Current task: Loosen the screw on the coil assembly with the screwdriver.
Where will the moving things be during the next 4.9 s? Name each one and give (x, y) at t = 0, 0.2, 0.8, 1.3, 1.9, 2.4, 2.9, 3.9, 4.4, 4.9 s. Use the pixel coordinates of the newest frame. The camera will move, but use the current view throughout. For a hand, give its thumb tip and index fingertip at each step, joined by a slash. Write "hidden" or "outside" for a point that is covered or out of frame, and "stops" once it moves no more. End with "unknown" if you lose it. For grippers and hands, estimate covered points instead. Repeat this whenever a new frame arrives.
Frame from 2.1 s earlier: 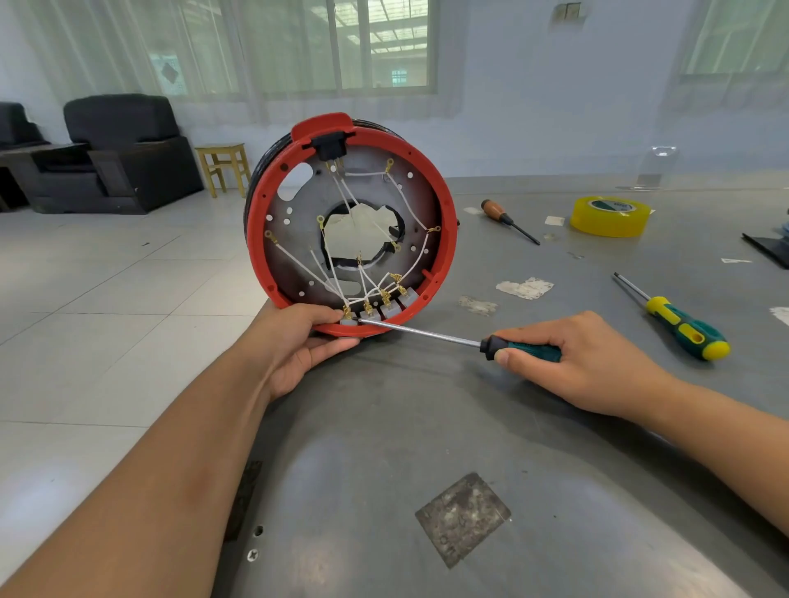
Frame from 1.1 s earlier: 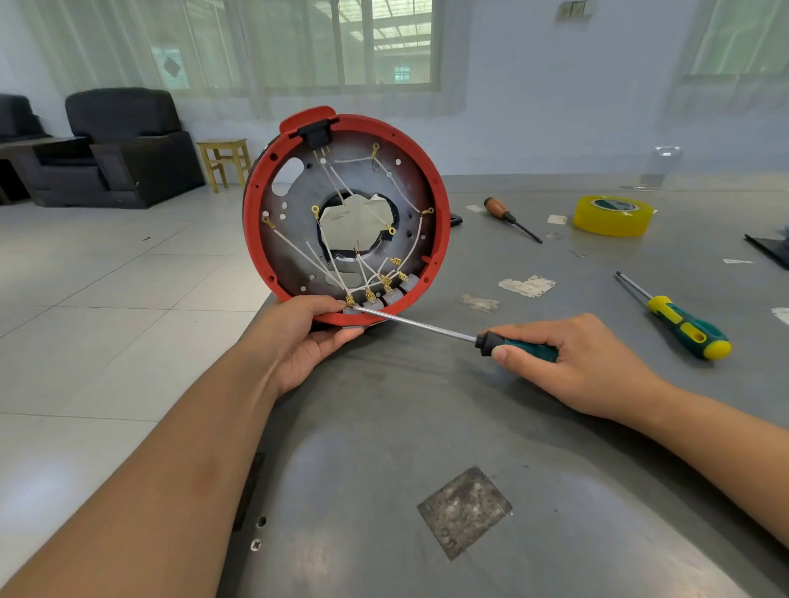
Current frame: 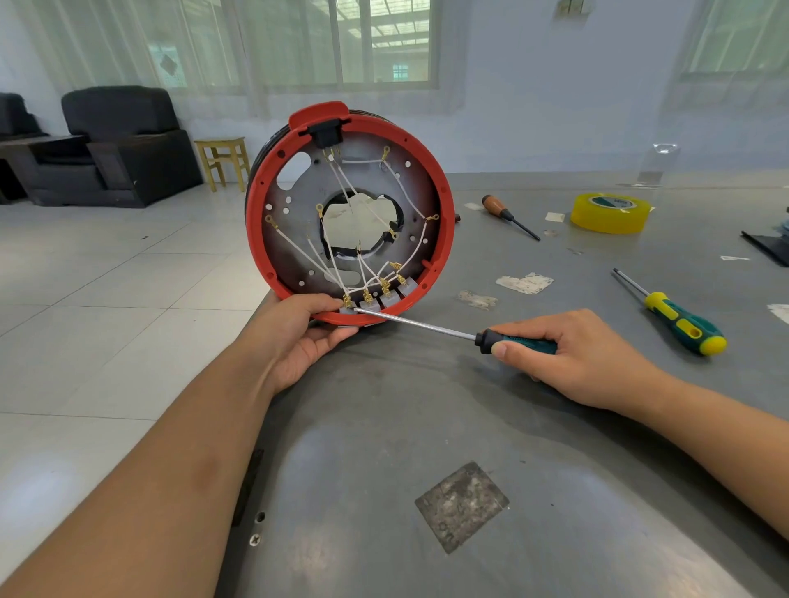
red and black round coil assembly: (350, 216) (351, 216) (347, 217) (344, 217) (350, 217) (348, 217) (344, 216) (364, 219) (364, 216) (371, 217)
left hand: (338, 310)/(328, 293) (339, 310)/(329, 293) (337, 308)/(328, 294) (338, 307)/(331, 295) (339, 308)/(326, 288) (338, 307)/(332, 296) (337, 308)/(336, 299) (348, 307)/(319, 275) stops
right hand: (497, 347)/(483, 338) (498, 345)/(482, 338) (494, 345)/(477, 329) (497, 348)/(478, 323) (500, 345)/(482, 330) (496, 343)/(478, 326) (498, 346)/(480, 320) (506, 348)/(489, 333) (509, 342)/(488, 329) (505, 334)/(494, 337)

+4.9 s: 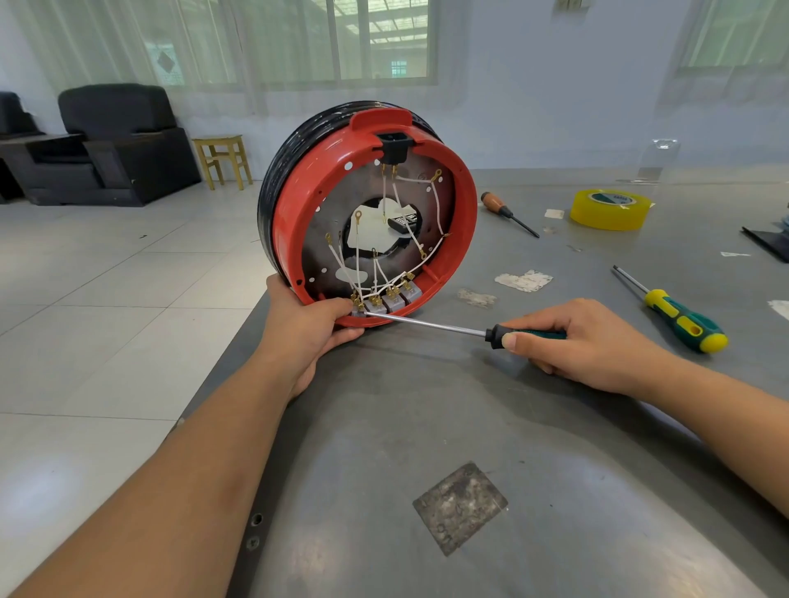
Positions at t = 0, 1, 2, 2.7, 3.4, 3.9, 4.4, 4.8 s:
red and black round coil assembly: (367, 215) (353, 215) (352, 215) (341, 211) (319, 208) (339, 209) (340, 209) (322, 206)
left hand: (350, 303)/(314, 273) (343, 305)/(315, 279) (343, 306)/(313, 279) (339, 304)/(328, 290) (341, 297)/(332, 290) (343, 302)/(332, 288) (347, 303)/(346, 297) (347, 296)/(346, 293)
right hand: (503, 333)/(492, 336) (503, 339)/(486, 321) (507, 339)/(491, 326) (500, 340)/(486, 333) (499, 336)/(481, 334) (505, 338)/(491, 327) (510, 337)/(492, 328) (505, 335)/(482, 327)

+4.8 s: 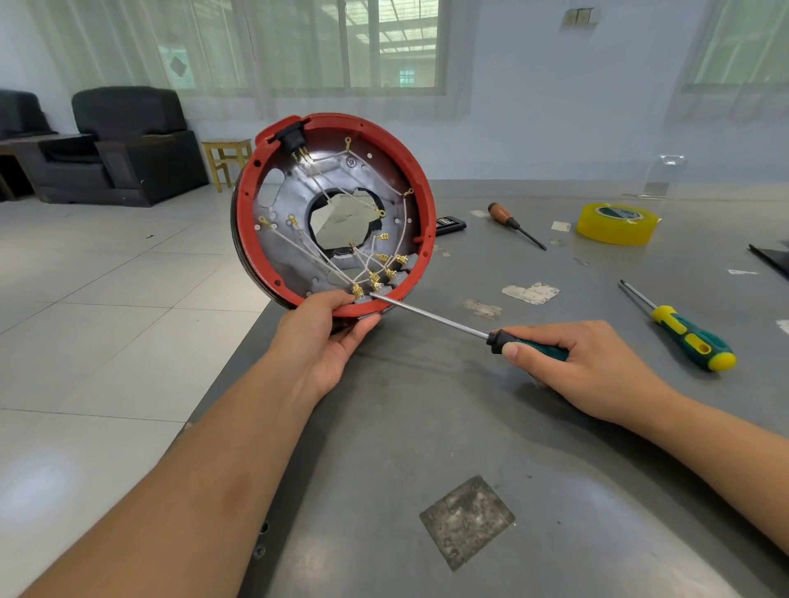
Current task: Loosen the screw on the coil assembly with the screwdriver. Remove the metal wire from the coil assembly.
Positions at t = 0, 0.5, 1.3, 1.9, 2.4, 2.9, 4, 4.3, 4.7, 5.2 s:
red and black round coil assembly: (334, 215) (339, 219) (295, 219) (291, 218) (310, 216) (331, 215) (342, 220) (358, 227) (394, 236) (429, 258)
teal and black screwdriver: (483, 335) (485, 339) (461, 344) (459, 341) (473, 336) (478, 337) (538, 275) (573, 306) (575, 317) (587, 325)
left hand: (356, 304)/(355, 300) (355, 303)/(338, 294) (350, 289)/(317, 299) (347, 288)/(299, 303) (349, 294)/(322, 294) (350, 299)/(343, 293) (354, 291)/(347, 286) (361, 292)/(347, 287) (384, 296)/(351, 290) (380, 261)/(365, 306)
right hand: (514, 348)/(491, 339) (510, 349)/(492, 336) (492, 357)/(477, 344) (485, 346)/(477, 354) (500, 346)/(484, 329) (506, 347)/(486, 333) (562, 295)/(551, 282) (587, 309)/(608, 325) (559, 321)/(585, 295) (441, 341)/(462, 309)

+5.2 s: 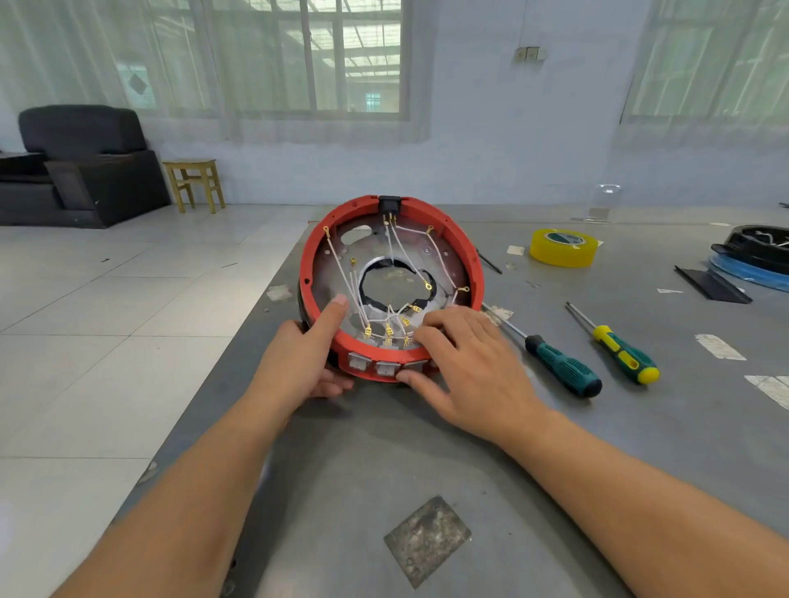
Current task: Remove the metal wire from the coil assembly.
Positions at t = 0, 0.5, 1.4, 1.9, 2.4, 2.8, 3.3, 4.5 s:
red and black round coil assembly: (391, 289) (397, 349) (404, 357) (407, 356) (407, 356) (407, 356) (412, 341) (411, 336)
white wire with brass terminals: (365, 314) (366, 348) (374, 325) (369, 300) (365, 291) (398, 283) (478, 258) (522, 271)
left hand: (343, 295)/(331, 336) (326, 332)/(347, 323) (333, 340)/(361, 317) (364, 312)/(367, 312) (359, 287)/(364, 293) (400, 281)/(403, 291) (439, 295)/(429, 297) (423, 307)/(420, 317)
right hand: (402, 369)/(421, 337) (397, 396)/(421, 373) (376, 338)/(379, 341) (373, 316)/(373, 316) (407, 306)/(400, 322) (414, 296)/(409, 293) (495, 268)/(488, 269) (516, 286)/(523, 288)

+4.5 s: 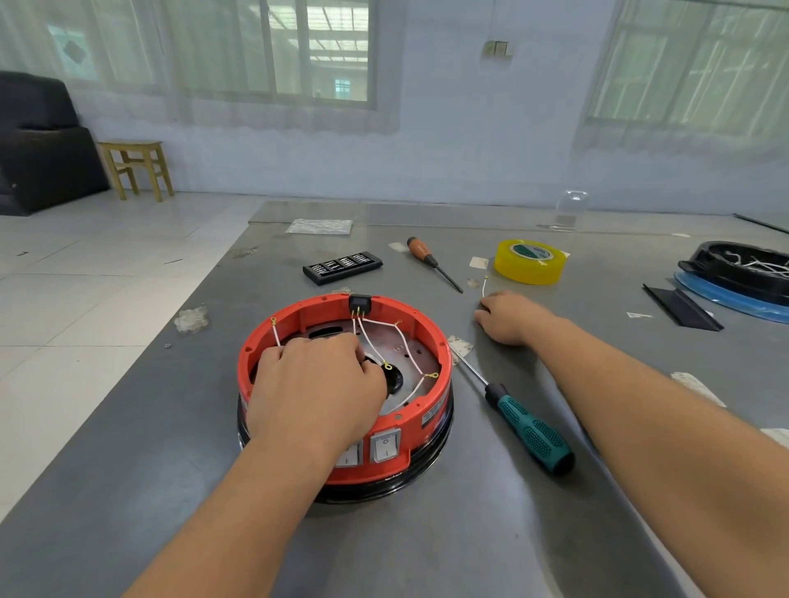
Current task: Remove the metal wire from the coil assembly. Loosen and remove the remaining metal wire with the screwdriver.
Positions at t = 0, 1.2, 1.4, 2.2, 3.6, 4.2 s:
red and black round coil assembly: (345, 388) (343, 384) (324, 344) (333, 281) (279, 283) (267, 285)
teal and black screwdriver: (498, 396) (498, 396) (498, 396) (498, 396) (486, 382) (422, 389)
left hand: (358, 355)/(357, 364) (272, 379)/(255, 369) (256, 371)/(222, 332) (340, 414)/(296, 342) (294, 404)/(274, 360) (279, 402)/(250, 358)
right hand: (478, 309)/(486, 310) (416, 359)/(418, 353) (401, 341)/(416, 306) (404, 350)/(437, 292) (487, 387)/(491, 385) (441, 401)/(419, 375)

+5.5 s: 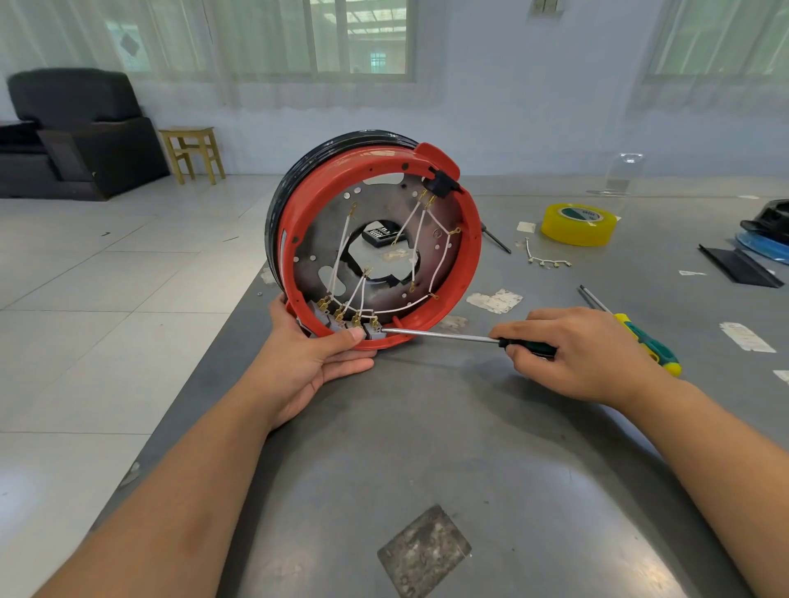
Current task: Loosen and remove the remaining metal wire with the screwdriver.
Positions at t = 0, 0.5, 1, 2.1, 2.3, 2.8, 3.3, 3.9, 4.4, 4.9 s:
red and black round coil assembly: (372, 240) (374, 240) (365, 238) (369, 240) (374, 240) (351, 237) (336, 233) (364, 233) (338, 230) (368, 233)
teal and black screwdriver: (493, 340) (490, 344) (485, 340) (495, 341) (493, 342) (482, 342) (477, 340) (485, 342) (481, 339) (485, 345)
left hand: (361, 340)/(322, 293) (362, 339)/(324, 287) (358, 338)/(321, 294) (361, 340)/(317, 290) (360, 342)/(320, 289) (354, 335)/(316, 293) (351, 328)/(320, 299) (360, 332)/(322, 292) (353, 325)/(319, 297) (361, 334)/(320, 288)
right hand: (512, 342)/(484, 329) (511, 343)/(483, 331) (504, 347)/(478, 328) (513, 340)/(489, 327) (512, 344)/(485, 329) (500, 349)/(477, 331) (495, 349)/(469, 329) (505, 344)/(480, 331) (502, 341)/(477, 328) (502, 348)/(477, 332)

